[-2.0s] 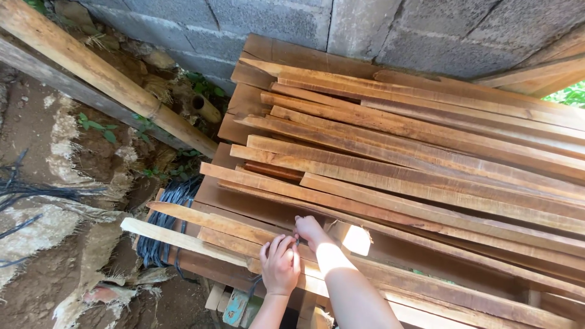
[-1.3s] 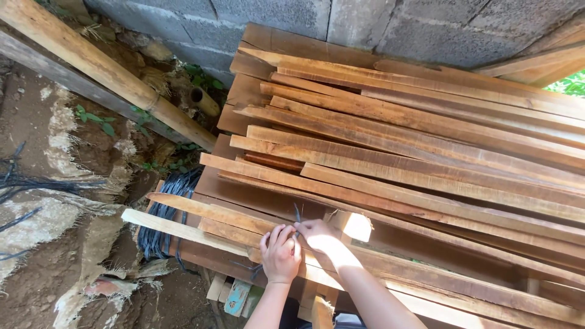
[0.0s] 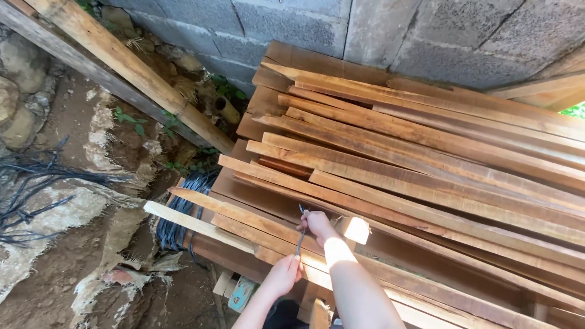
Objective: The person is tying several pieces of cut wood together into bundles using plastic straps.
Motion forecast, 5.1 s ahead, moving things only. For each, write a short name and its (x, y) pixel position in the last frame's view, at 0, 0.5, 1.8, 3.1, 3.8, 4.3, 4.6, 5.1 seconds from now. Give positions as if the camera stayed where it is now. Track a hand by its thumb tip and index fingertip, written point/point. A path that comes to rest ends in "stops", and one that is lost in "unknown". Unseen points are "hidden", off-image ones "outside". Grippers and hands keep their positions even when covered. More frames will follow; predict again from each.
black plastic strap: (301, 239) (299, 240) (297, 240) (298, 235) (299, 251) (300, 245) (296, 239) (304, 228)
left hand: (296, 258)/(299, 273) (292, 244)/(290, 248) (299, 241)/(292, 252) (299, 243)/(294, 254) (290, 292)/(296, 304) (263, 247)/(264, 255) (307, 201)/(299, 204) (297, 235)/(300, 218)
right hand: (308, 210)/(302, 219) (308, 210)/(302, 218) (306, 213)/(301, 221) (299, 227)/(297, 230) (305, 215)/(300, 227) (297, 228)/(303, 228) (294, 232)/(296, 238) (301, 220)/(300, 234)

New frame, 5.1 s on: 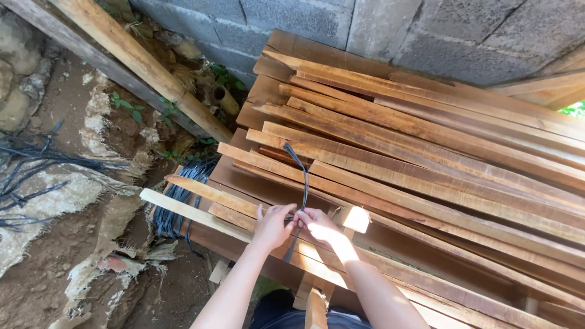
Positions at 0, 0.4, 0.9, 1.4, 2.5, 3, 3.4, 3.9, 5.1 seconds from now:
black plastic strap: (299, 218) (298, 220) (298, 218) (296, 220) (296, 223) (296, 225) (297, 231) (300, 222) (294, 232)
left hand: (292, 225)/(296, 207) (287, 225)/(288, 223) (295, 223)/(294, 220) (292, 222)/(294, 223) (292, 221)/(293, 222) (281, 211)/(281, 212) (283, 212)/(283, 211) (302, 224)/(299, 221) (278, 235)/(293, 244)
right hand: (296, 210)/(295, 223) (292, 215)/(293, 224) (294, 217)/(297, 220) (295, 226)/(294, 219) (300, 229)/(297, 229) (303, 242)/(296, 237) (309, 234)/(300, 222) (303, 203)/(296, 208) (278, 229)/(295, 226)

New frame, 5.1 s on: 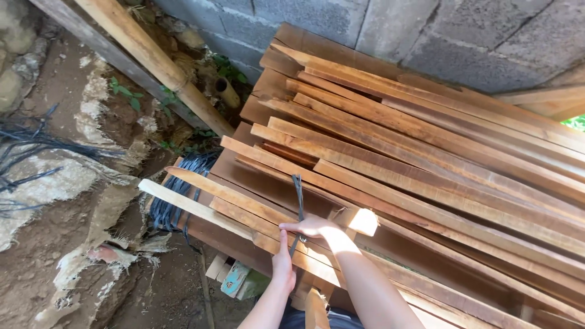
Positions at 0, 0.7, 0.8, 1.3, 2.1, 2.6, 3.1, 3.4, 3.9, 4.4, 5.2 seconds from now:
bundle of wooden slats: (398, 292) (385, 289) (384, 294) (386, 291) (403, 285) stops
black plastic strap: hidden hidden hidden hidden (180, 241) (200, 217) (301, 237) (394, 276) (407, 297) (465, 322) outside
left hand: (281, 233)/(295, 243) (282, 234)/(286, 248) (280, 238)/(284, 248) (279, 238)/(283, 243) (173, 220)/(173, 217) (191, 261)/(195, 259) (271, 256)/(271, 243) (301, 269)/(295, 236) (301, 272)/(299, 227) (423, 320)/(413, 277) outside/(474, 286)
right hand: (281, 228)/(297, 225) (286, 224)/(300, 227) (286, 226)/(301, 236) (279, 223)/(291, 206) (178, 243)/(182, 241) (198, 221)/(204, 229) (302, 245)/(307, 248) (397, 289)/(399, 285) (411, 312)/(413, 307) outside/(453, 323) outside

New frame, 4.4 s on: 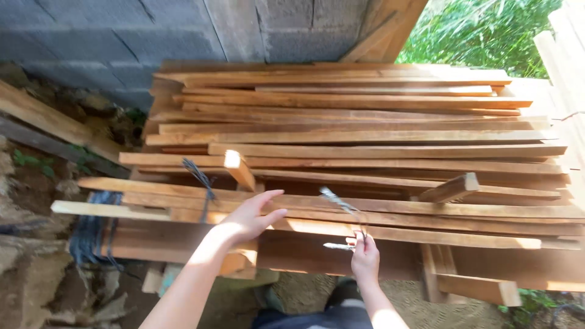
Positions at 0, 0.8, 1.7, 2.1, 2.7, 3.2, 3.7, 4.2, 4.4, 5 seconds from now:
bundle of wooden slats: (306, 217) (306, 217) (306, 217) (311, 225) (312, 221) (307, 223) (309, 224) (302, 228) (300, 226) (299, 221)
black plastic strap: (360, 228) (401, 232) (408, 225) (409, 232) (412, 228) (411, 231) (420, 226) (420, 222) (419, 222) (400, 218)
left hand: (283, 215)/(280, 193) (364, 246)/(364, 200) (376, 201)/(360, 209) (389, 213)/(363, 217) (390, 208)/(364, 218) (394, 211)/(363, 216) (378, 240)/(379, 203) (350, 247)/(367, 206) (351, 245)/(368, 204) (345, 235)/(364, 206)
right hand: (360, 238)/(354, 234) (405, 239)/(384, 248) (413, 228)/(389, 231) (414, 233)/(389, 239) (415, 229)/(396, 225) (415, 232)/(392, 234) (429, 213)/(402, 233) (427, 208)/(400, 231) (427, 210)/(401, 232) (397, 207)/(390, 232)

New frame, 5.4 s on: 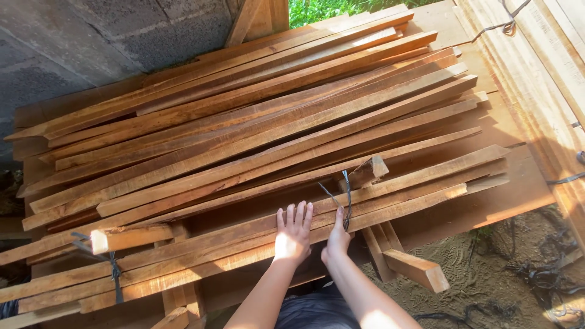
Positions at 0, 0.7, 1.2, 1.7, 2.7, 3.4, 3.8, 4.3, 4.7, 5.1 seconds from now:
black plastic strap: (348, 207) (304, 217) (293, 242) (250, 274) (327, 264) (321, 215) (318, 189) (314, 182) (307, 174) (314, 185)
left hand: (302, 247)/(309, 206) (314, 224)/(329, 234) (288, 226)/(301, 234) (266, 284)/(261, 291) (329, 197)/(316, 207) (323, 195)/(317, 201) (319, 180)/(320, 190) (312, 166)/(321, 175) (310, 166)/(316, 174) (312, 160)/(320, 171)
right hand: (341, 207)/(346, 227) (336, 200)/(318, 195) (330, 225)/(316, 232) (345, 255)/(339, 263) (342, 238)/(342, 235) (342, 248)/(338, 247) (337, 236)/(332, 235) (334, 239)/(330, 236) (335, 240)/(328, 243) (342, 248)/(338, 254)

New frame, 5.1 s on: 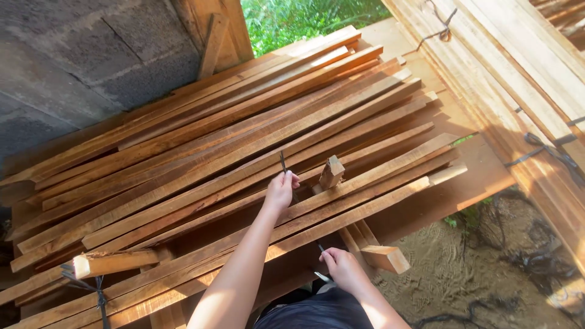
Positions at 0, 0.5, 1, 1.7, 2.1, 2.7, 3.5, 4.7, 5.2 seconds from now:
black plastic strap: (292, 196) (327, 236) (331, 221) (309, 207) (300, 205) (301, 206) (308, 206) (307, 205) (306, 200)
left hand: (288, 173)/(297, 182) (313, 208)/(322, 216) (326, 220)/(334, 220) (296, 205)/(299, 208) (317, 215)/(320, 214) (294, 209)/(289, 226) (306, 252)/(299, 211) (308, 201)/(311, 207) (306, 193)/(311, 196)
right hand: (326, 256)/(323, 263) (350, 277)/(352, 283) (326, 195)/(320, 205) (318, 224)/(313, 219) (306, 211)/(303, 206) (305, 209)/(304, 203) (308, 206)/(307, 208) (310, 215)/(307, 210) (312, 213)/(313, 213)

